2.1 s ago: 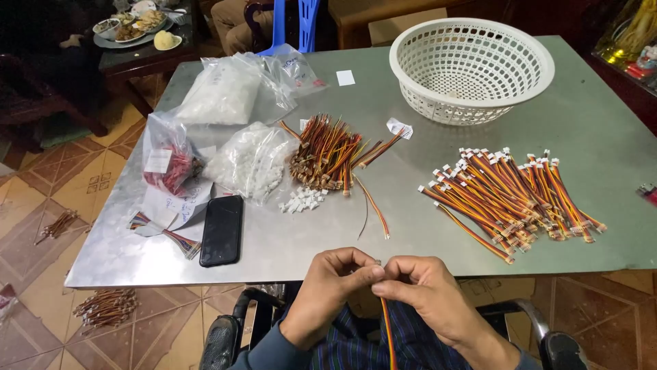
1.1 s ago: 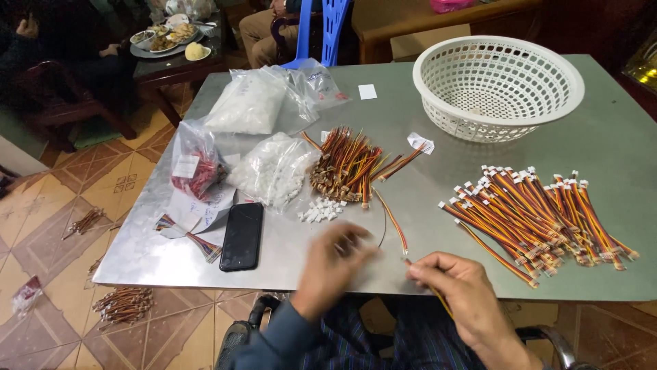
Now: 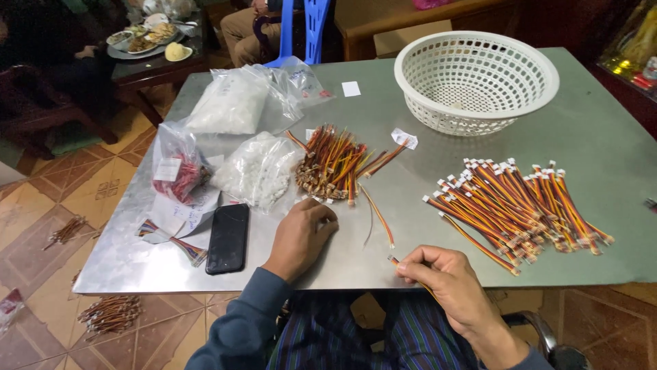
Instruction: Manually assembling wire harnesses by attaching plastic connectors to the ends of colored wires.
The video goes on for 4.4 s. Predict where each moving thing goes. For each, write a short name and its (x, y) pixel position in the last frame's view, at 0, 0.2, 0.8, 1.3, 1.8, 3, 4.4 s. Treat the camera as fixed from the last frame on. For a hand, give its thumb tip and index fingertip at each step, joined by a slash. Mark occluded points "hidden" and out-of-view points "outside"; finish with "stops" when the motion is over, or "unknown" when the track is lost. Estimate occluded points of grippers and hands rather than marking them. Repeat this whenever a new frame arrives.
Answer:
red, yellow and black wire harness: (427, 288) (420, 276) (410, 272) (415, 268) (392, 261) (402, 327) (399, 271)
small white plastic connector: hidden hidden hidden (342, 237) (342, 237) (342, 237) (374, 262)
left hand: (336, 224)/(334, 224) (353, 236)/(351, 237) (351, 247)/(351, 245) (426, 317)/(421, 314) (394, 289)/(386, 309) (393, 282)/(387, 286) (373, 258)/(376, 256)
right hand: (398, 267)/(400, 275) (400, 265)/(404, 277) (398, 266)/(397, 272) (414, 241)/(407, 238) (385, 284)/(387, 287) (384, 296)/(403, 308) (396, 272)/(392, 275)

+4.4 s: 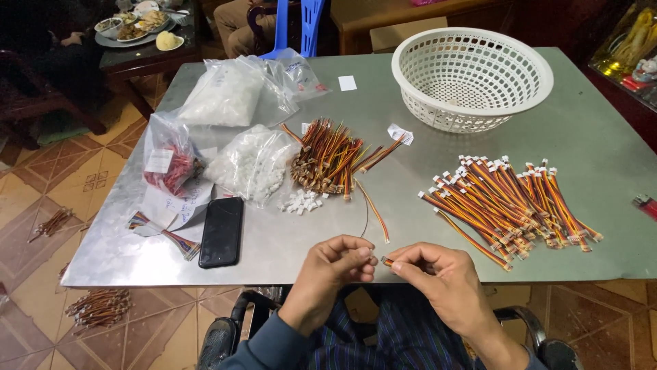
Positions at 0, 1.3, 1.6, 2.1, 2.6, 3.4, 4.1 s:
small white plastic connector: (372, 256) (382, 269) (385, 272) (381, 265) (380, 265) (376, 267) (373, 263)
left hand: (370, 252)/(373, 250) (381, 267)/(386, 264) (385, 272)/(388, 268) (378, 263)/(382, 262) (377, 261)/(383, 262) (375, 261)/(380, 263) (372, 256)/(374, 270)
right hand: (393, 266)/(390, 269) (396, 271)/(397, 285) (395, 274)/(399, 287) (392, 270)/(393, 279) (393, 266)/(390, 275) (383, 268)/(381, 279) (380, 267)/(373, 276)

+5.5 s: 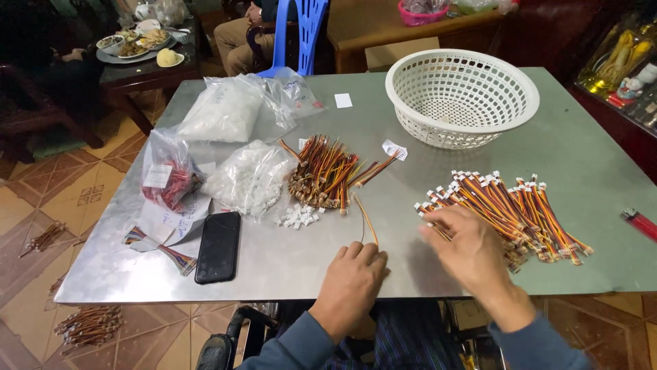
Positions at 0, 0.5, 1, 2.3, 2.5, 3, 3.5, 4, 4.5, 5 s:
red, yellow and black wire harness: (368, 220) (377, 253) (392, 230) (391, 245) (395, 248) (390, 290) (387, 339) (398, 340) (414, 310) (417, 304)
left hand: (389, 272)/(380, 262) (360, 292)/(360, 287) (381, 284)/(378, 272) (383, 286)/(379, 299) (384, 291)/(376, 306) (379, 332)/(375, 342) (379, 286)/(373, 293) (378, 283)/(368, 294) (380, 271)/(371, 264) (318, 220)/(312, 231)
right hand: (422, 230)/(425, 219) (393, 241)/(394, 245) (389, 245)/(386, 246) (375, 285)/(377, 290) (379, 278)/(381, 285) (392, 267)/(393, 273) (370, 302)/(391, 314) (373, 304)/(393, 315) (384, 279)/(382, 282) (389, 275)/(391, 284)

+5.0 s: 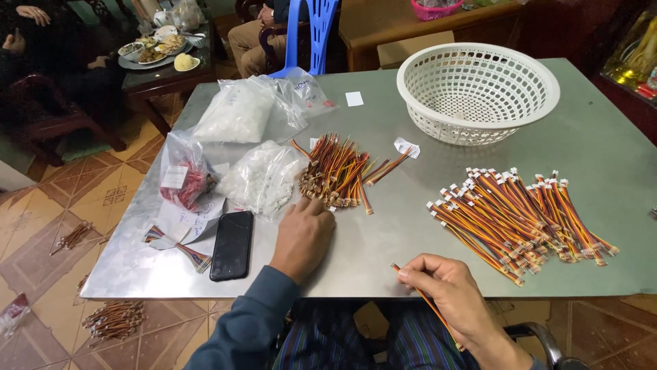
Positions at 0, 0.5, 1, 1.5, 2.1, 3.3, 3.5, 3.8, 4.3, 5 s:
red, yellow and black wire harness: (429, 303) (430, 305) (432, 304) (406, 280) (403, 284) (404, 288) (401, 284) (399, 284) (394, 283) (394, 279)
small white plastic connector: hidden (380, 262) (381, 263) (383, 265) (385, 272) (387, 281) (386, 280) (385, 281) (382, 278) (383, 272)
left hand: (329, 219)/(322, 229) (381, 263)/(384, 259) (384, 273)/(393, 263) (379, 262)/(385, 260) (382, 269)/(390, 269) (384, 280)/(391, 276) (385, 279)/(390, 277) (385, 278)/(389, 278) (382, 269)/(384, 278) (379, 264)/(380, 282)
right hand: (400, 273)/(402, 283) (398, 273)/(398, 280) (404, 269)/(402, 272) (400, 276)/(401, 288) (398, 279)/(398, 290) (396, 284)/(404, 301) (397, 282)/(395, 293) (398, 280)/(396, 295) (389, 278)/(389, 289) (386, 282)/(387, 290)

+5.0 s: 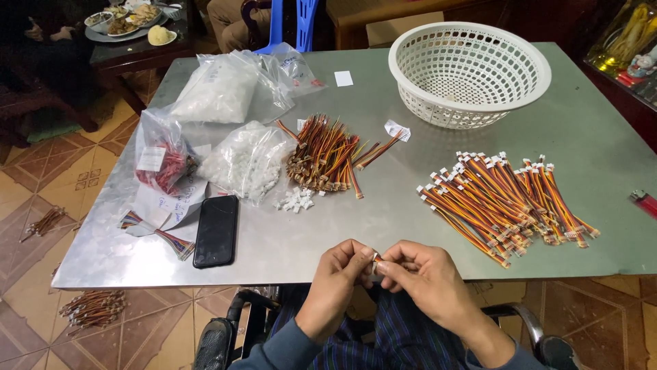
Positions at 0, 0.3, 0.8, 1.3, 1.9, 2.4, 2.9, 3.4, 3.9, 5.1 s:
red, yellow and black wire harness: (353, 179) (353, 179) (353, 179) (355, 175) (372, 200) (398, 225) (393, 275) (384, 325) (400, 331) (409, 264)
left hand: (371, 248)/(371, 266) (371, 249)/(374, 264) (373, 249)/(373, 267) (370, 214)/(363, 211) (344, 223)/(344, 205) (391, 268)/(371, 240) (388, 319)/(374, 289) (382, 269)/(377, 276) (388, 274)/(376, 284) (313, 224)/(312, 213)
right hand: (378, 266)/(379, 274) (379, 267)/(382, 275) (379, 266)/(381, 275) (432, 222)/(432, 207) (430, 230)/(433, 225) (378, 264)/(383, 270) (390, 254)/(393, 258) (372, 284)/(375, 291) (380, 291)/(398, 301) (391, 253)/(393, 264)

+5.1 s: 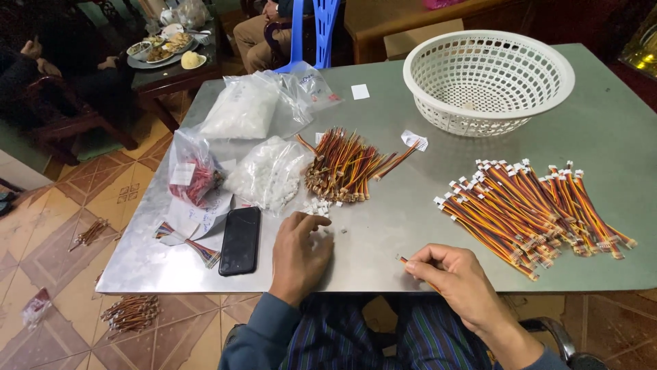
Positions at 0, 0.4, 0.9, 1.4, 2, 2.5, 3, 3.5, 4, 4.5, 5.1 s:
small white plastic connector: hidden hidden hidden (389, 260) (395, 264) (396, 267) (397, 266) stops
left hand: (329, 235)/(328, 225) (348, 230)/(346, 225) (347, 231)/(348, 229) (385, 254)/(391, 259) (392, 259)/(397, 261) (393, 261)/(398, 263) (395, 266)/(400, 263) (398, 268)/(401, 265) stops

